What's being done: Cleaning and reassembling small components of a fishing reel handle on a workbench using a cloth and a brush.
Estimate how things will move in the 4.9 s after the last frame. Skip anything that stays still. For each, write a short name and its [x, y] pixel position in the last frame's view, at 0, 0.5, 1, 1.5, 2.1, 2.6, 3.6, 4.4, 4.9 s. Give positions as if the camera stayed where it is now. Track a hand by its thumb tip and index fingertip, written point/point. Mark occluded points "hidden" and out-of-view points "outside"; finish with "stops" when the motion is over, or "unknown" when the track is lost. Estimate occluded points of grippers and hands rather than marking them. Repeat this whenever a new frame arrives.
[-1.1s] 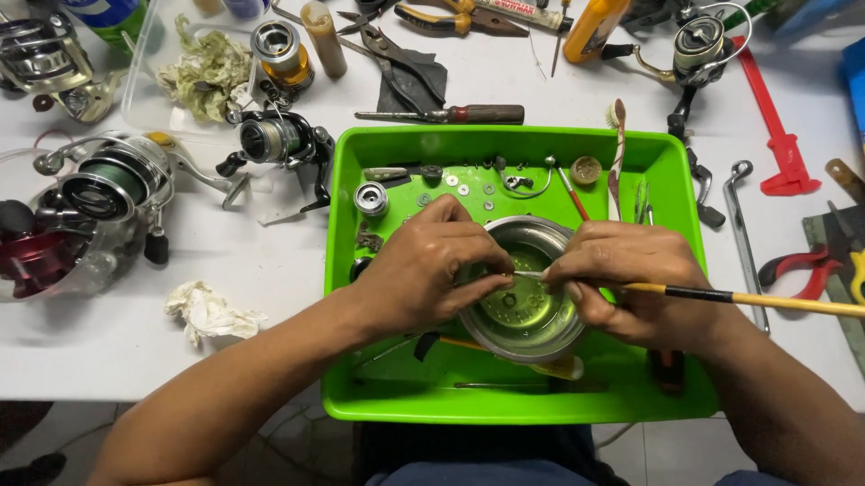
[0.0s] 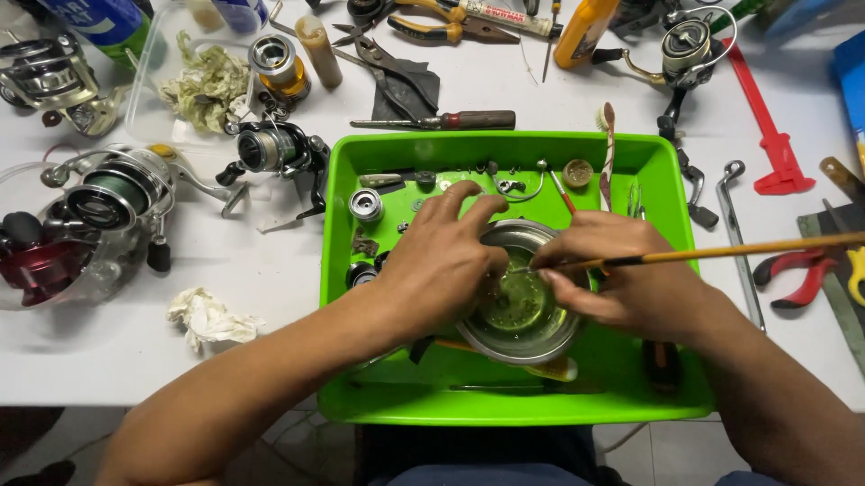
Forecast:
long yellow paintbrush with black band: [622, 261] [652, 259] [648, 268] [657, 276] [715, 279] [700, 294] [702, 280] stops
left hand: [491, 282]/[488, 279] [514, 268]/[521, 251] [520, 276]/[515, 256] [523, 276]/[513, 259] [507, 267]/[507, 256] [503, 269]/[503, 259] stops
right hand: [543, 278]/[536, 272] [535, 277]/[530, 268] [532, 271]/[532, 263] [535, 274]/[532, 262] [562, 273]/[557, 253] [557, 276]/[550, 267] stops

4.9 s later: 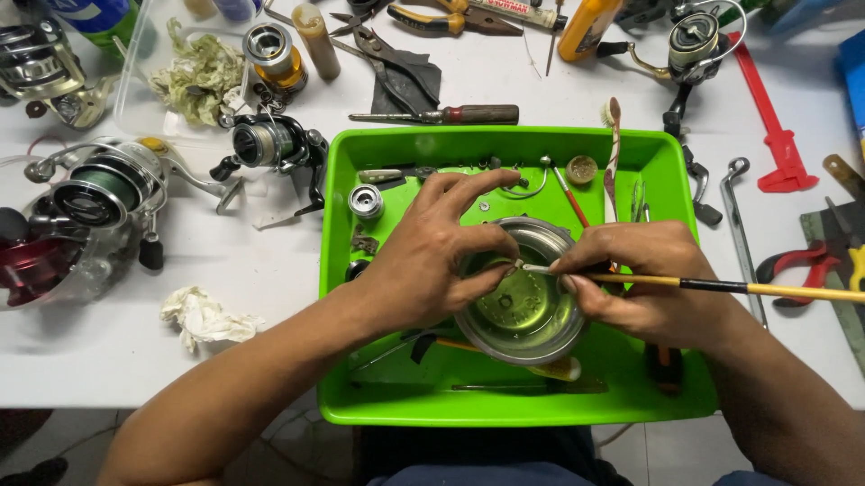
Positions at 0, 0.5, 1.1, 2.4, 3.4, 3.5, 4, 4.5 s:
long yellow paintbrush with black band: [714, 285] [721, 286] [648, 329] [613, 339] [707, 282] [714, 281] [696, 283] [706, 280]
left hand: [508, 274]/[511, 259] [508, 273]/[511, 259] [519, 265]/[522, 247] [526, 279]/[516, 254] [511, 276]/[505, 263] stops
right hand: [565, 281]/[557, 272] [566, 276]/[557, 269] [536, 272]/[535, 252] [532, 272]/[537, 258] [577, 267]/[554, 269] [582, 264]/[558, 269] [570, 270]/[548, 274] [576, 271]/[552, 276]

